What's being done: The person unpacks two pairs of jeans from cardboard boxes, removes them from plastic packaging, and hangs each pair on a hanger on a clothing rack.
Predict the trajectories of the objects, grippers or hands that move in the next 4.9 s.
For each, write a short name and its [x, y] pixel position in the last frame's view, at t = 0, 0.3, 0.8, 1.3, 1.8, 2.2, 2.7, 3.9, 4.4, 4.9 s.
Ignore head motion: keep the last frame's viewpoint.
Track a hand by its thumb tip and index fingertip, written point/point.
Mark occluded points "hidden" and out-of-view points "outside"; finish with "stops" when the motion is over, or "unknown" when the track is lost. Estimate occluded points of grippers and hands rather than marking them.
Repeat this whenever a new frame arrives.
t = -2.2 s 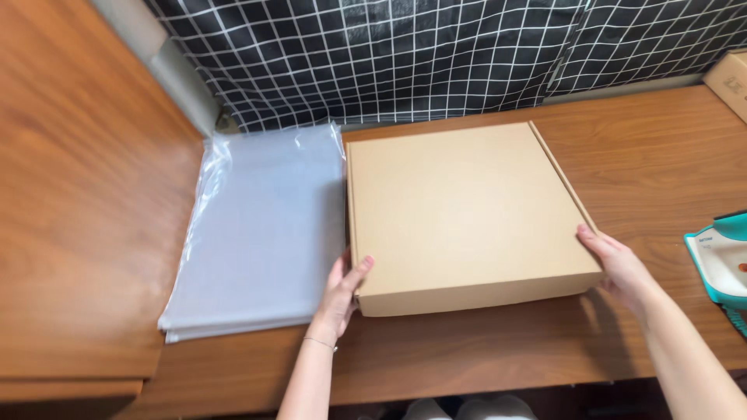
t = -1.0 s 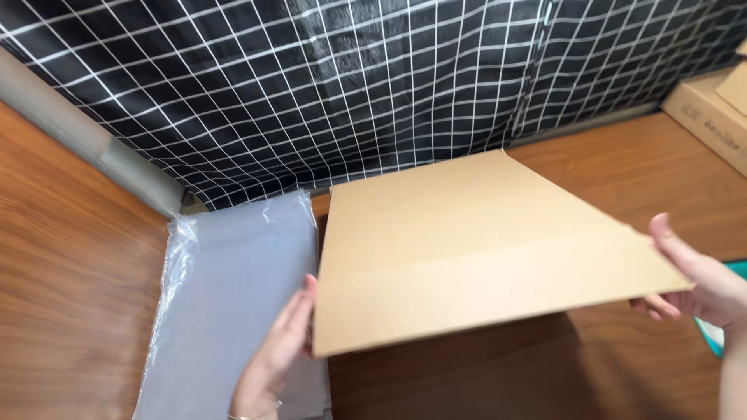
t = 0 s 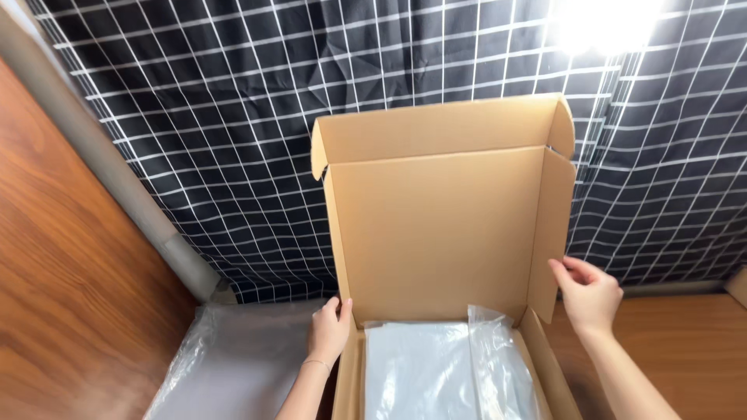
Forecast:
brown cardboard box with hinged lid: [444, 297] [446, 303] [456, 329] stops
clear plastic zip bag: [449, 371] [449, 371] [475, 409] [480, 411] outside outside outside outside stops
light blue jeans: [438, 373] [438, 373] [463, 409] [471, 407] outside outside [213, 407] [237, 373] stops
left hand: [345, 303]/[342, 319] [348, 313]/[346, 329] [413, 382]/[387, 370] [425, 391]/[397, 400] [381, 419]/[378, 401] [235, 411]/[245, 410] [236, 350]/[239, 320] outside outside outside
right hand: [551, 264]/[560, 263] [555, 281]/[558, 282] [531, 349]/[540, 329] [505, 379]/[537, 380] [562, 381]/[541, 396] outside outside outside outside outside

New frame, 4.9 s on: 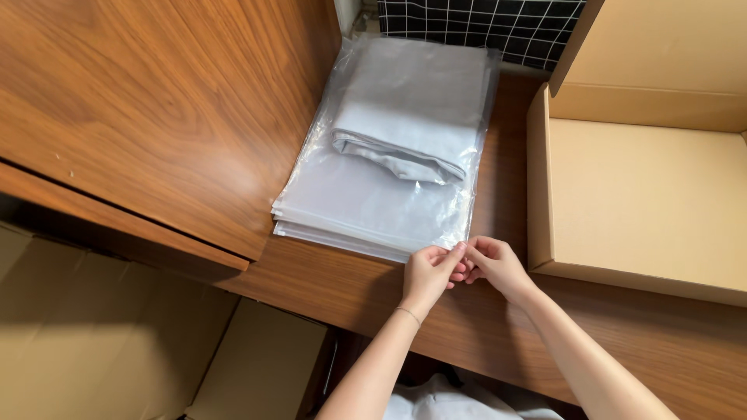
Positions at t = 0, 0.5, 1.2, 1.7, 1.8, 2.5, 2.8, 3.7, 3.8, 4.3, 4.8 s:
clear plastic zip bag: [394, 149] [410, 157] [391, 136] [373, 122] [372, 122] [347, 119] [326, 107] [329, 86] [337, 73] [385, 71] [393, 110]
light blue jeans: [409, 113] [409, 113] [409, 113] [409, 113] [409, 113] [409, 113] [409, 113] [412, 114] [413, 115] [415, 146] [400, 175]
left hand: [461, 250]/[457, 259] [441, 247]/[442, 256] [314, 212]/[315, 216] [281, 199]/[286, 206] [289, 199]/[295, 209] [342, 212]/[346, 226] [354, 229]/[355, 249] [411, 123]/[422, 149] [403, 133]/[409, 148] [418, 167]/[420, 173] [382, 216]/[382, 222]
right hand: [457, 247]/[457, 259] [454, 247]/[457, 264] [454, 245]/[456, 263] [457, 243]/[459, 261] [460, 243]/[461, 260] [386, 227]/[389, 216] [390, 183]/[396, 183] [419, 106]/[430, 98] [430, 96]/[441, 77] [418, 90]/[435, 83] [416, 101]/[430, 75]

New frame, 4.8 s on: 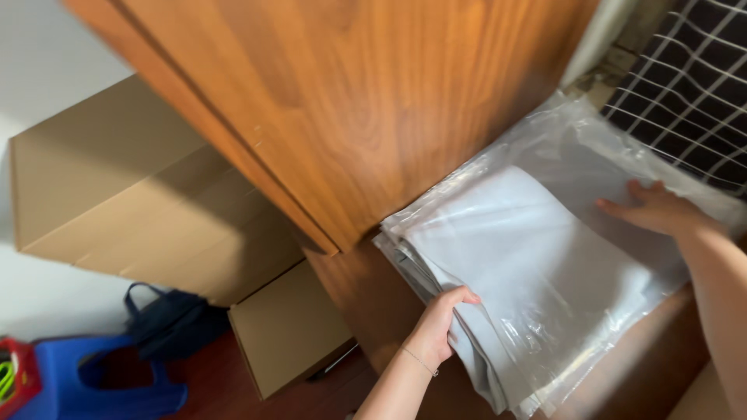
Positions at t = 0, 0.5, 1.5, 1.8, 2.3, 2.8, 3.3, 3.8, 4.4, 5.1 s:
clear plastic zip bag: [566, 251] [533, 252] [441, 384] outside outside outside outside [397, 174] [392, 201] [418, 209]
light blue jeans: [519, 280] [449, 324] [280, 408] [390, 325] [557, 256] [554, 237] [552, 238] [539, 224] stops
left hand: [472, 301]/[467, 305] [395, 341]/[386, 343] outside/[242, 382] [230, 384]/[286, 327] [466, 187]/[490, 185] [494, 175]/[494, 169] [413, 238]/[426, 218] [377, 243]/[388, 221] [392, 230]/[397, 226] [410, 222]/[410, 230]
right hand: [590, 202]/[627, 179] [578, 203]/[629, 181] [495, 242]/[527, 210] [489, 253]/[489, 220] outside/[628, 261] [571, 283]/[593, 293] [577, 285]/[602, 301] [402, 273]/[397, 272] [399, 233]/[389, 245] [390, 226]/[387, 244]

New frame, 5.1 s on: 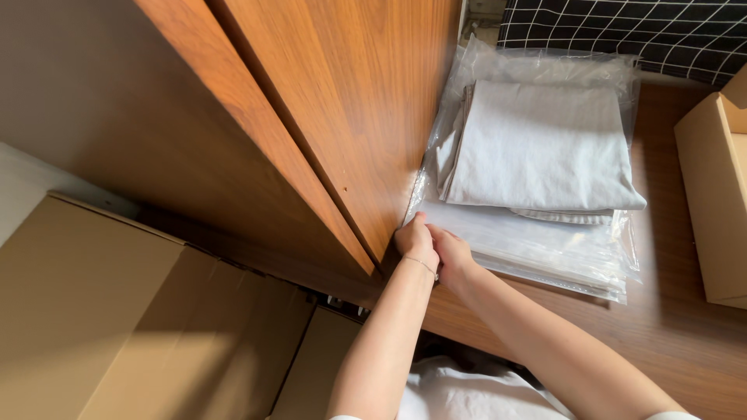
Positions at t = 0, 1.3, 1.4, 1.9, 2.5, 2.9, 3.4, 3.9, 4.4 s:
clear plastic zip bag: [531, 175] [533, 163] [533, 164] [529, 156] [529, 165] [531, 162] [531, 179] stops
light blue jeans: [539, 148] [539, 148] [539, 148] [539, 148] [539, 148] [539, 148] [543, 154] [549, 146] [636, 149]
left hand: [424, 214]/[424, 221] [408, 217]/[421, 225] [406, 216]/[419, 224] [398, 217]/[408, 224] [398, 221]/[411, 226] [420, 220]/[418, 228] [478, 166]/[438, 156] [500, 129]/[474, 146] [515, 135]/[523, 141]
right hand: [416, 226]/[423, 244] [476, 234]/[483, 238] [495, 239]/[498, 241] [589, 265]/[591, 269] [623, 284]/[632, 291] [639, 290]/[629, 305] [623, 172]/[640, 166] [587, 142]/[598, 169] [723, 183]/[696, 170]

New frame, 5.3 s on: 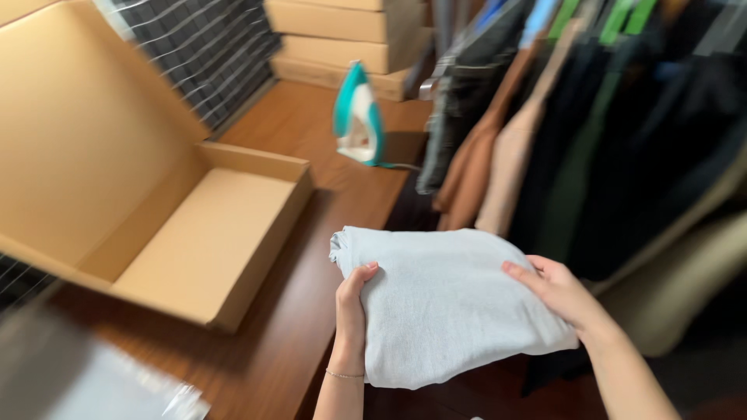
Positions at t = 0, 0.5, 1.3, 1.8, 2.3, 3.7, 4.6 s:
light blue jeans: [449, 303] [536, 302] outside outside outside outside outside
left hand: [372, 267]/[358, 291] [511, 243]/[493, 244] outside/[676, 361] outside outside outside outside
right hand: [502, 267]/[502, 279] [546, 376]/[583, 299] outside outside outside outside outside

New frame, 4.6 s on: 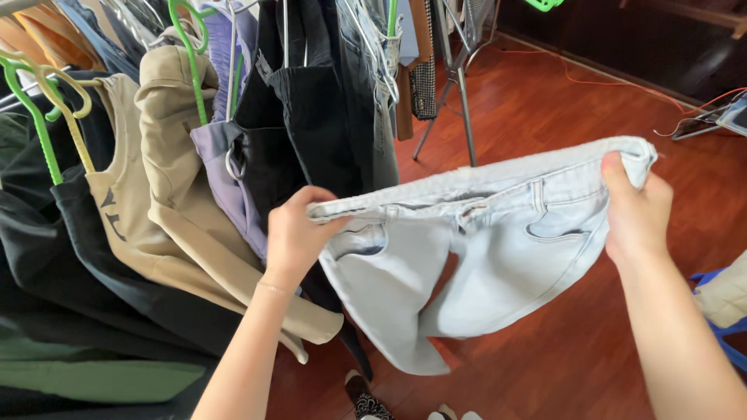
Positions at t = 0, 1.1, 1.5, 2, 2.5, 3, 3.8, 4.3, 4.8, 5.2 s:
light blue jeans: [467, 257] [491, 267] [457, 303] [500, 279] [549, 280] [474, 252] [395, 232] [405, 196] [411, 196] [409, 215]
dark gray clothes hanger: [465, 21] [465, 21] [465, 21] [465, 21] [465, 21] [465, 21] [465, 21] [465, 21] [453, 6] [447, 10]
left hand: [345, 219]/[332, 208] [429, 207]/[419, 219] [500, 224]/[498, 232] [425, 284]/[412, 218] [473, 279]/[473, 290] [348, 224]/[378, 210] [383, 170]/[401, 177] [391, 146]/[394, 146] [401, 145]/[404, 151] [387, 138]/[397, 138]
right hand: [606, 157]/[605, 170] [566, 165]/[573, 160] [476, 247]/[476, 230] [551, 204]/[552, 225] [668, 189]/[655, 172] [604, 180]/[620, 152] [475, 8]/[470, 4] [443, 18]/outside outside/[433, 7] outside

